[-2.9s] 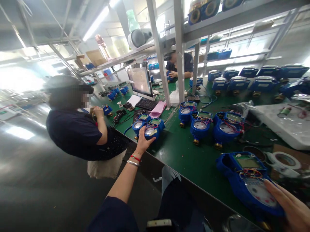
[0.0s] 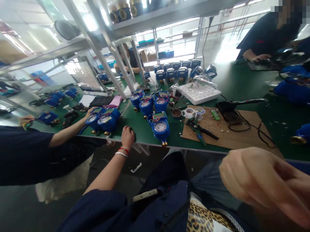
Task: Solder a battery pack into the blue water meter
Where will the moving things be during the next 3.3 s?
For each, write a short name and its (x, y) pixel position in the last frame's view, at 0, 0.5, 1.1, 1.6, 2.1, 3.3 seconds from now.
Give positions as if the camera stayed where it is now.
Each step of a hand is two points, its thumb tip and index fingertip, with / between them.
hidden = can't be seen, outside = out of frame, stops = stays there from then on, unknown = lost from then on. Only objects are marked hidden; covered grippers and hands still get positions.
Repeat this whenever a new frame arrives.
left hand: (133, 130)/(132, 127) (132, 130)/(133, 127) (134, 130)/(136, 127) (133, 130)/(135, 128) (133, 130)/(135, 129) (152, 119)/(153, 113)
right hand: (261, 175)/(260, 197) (168, 115)/(170, 114) (158, 120)/(167, 120) (161, 122)/(167, 120) stops

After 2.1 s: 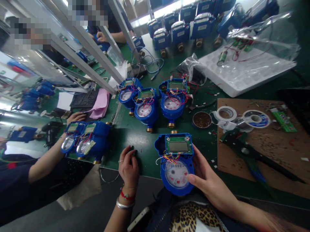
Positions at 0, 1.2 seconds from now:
left hand: (132, 156)/(136, 151) (164, 170)/(167, 156)

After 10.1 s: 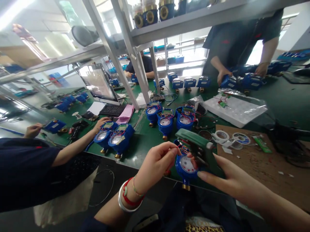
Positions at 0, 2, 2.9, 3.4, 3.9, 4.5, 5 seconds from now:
green battery pack with red leads: (167, 172) (191, 186) (156, 145) (170, 137) (179, 147) (170, 135) (172, 134)
green-handled wire stripper: (201, 151) (248, 160) stops
white tape roll: (222, 136) (222, 136) (222, 133) (202, 131) (196, 136) (194, 140) (190, 139)
left hand: (179, 149)/(180, 157) (140, 130)/(152, 117) (153, 144)/(153, 138) (183, 140)/(178, 138) (197, 149)/(188, 147) (165, 130)/(172, 130) (172, 130)/(176, 129)
right hand: (197, 174)/(189, 159) (180, 179)/(177, 183) (221, 134)/(222, 134) (204, 141)/(205, 136) (201, 142)/(197, 136) (196, 153)/(195, 146) (190, 149)/(189, 145)

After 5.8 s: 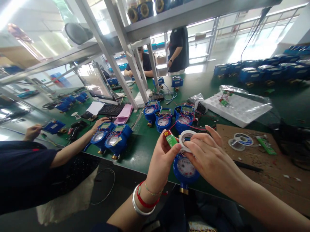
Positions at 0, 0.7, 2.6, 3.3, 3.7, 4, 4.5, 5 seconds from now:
green battery pack with red leads: (171, 139) (191, 155) (163, 142) (164, 143) (164, 143) (167, 142) (176, 142) (174, 136)
white tape roll: (188, 140) (208, 126) (221, 128) (225, 130) stops
white foam battery tray with plastic wrap: (236, 108) (236, 108) (236, 108) (235, 104) (228, 100) stops
left hand: (180, 143)/(176, 135) (198, 156)/(183, 135) (165, 143)/(162, 133) (168, 144)/(162, 134) (167, 143)/(162, 134) (171, 143)/(166, 134) (172, 142)/(176, 139) (162, 146)/(164, 145)
right hand: (185, 152)/(183, 147) (203, 134)/(201, 136) (220, 124)/(223, 126) (235, 122)/(241, 118) (224, 116)/(228, 115) (218, 111)/(218, 114) (179, 145)/(172, 139) (177, 134)/(174, 132)

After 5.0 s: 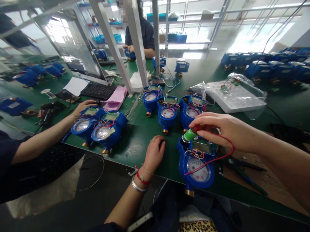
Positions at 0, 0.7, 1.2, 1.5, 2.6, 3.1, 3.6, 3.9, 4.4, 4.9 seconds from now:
blue water meter with open display board: (198, 165) (198, 165) (198, 166) (199, 167) (198, 158) stops
green battery pack with red leads: (190, 135) (185, 141) (185, 144) (185, 143) (184, 141) stops
left hand: (167, 142)/(169, 140) (166, 144)/(168, 142) (189, 161)/(182, 135) (189, 161)/(182, 136) (165, 158)/(170, 152) (170, 182)/(172, 172) (201, 220)/(221, 224) (192, 192)/(215, 185) (228, 200)/(242, 197) (217, 178)/(223, 183)
right hand: (197, 133)/(191, 130) (189, 139)/(185, 141) (188, 145)/(188, 147) (187, 144)/(187, 145) (238, 157)/(226, 152) (243, 178)/(234, 170) (212, 213)/(197, 202) (231, 210)/(217, 201) (250, 205)/(253, 209) (251, 175)/(248, 174)

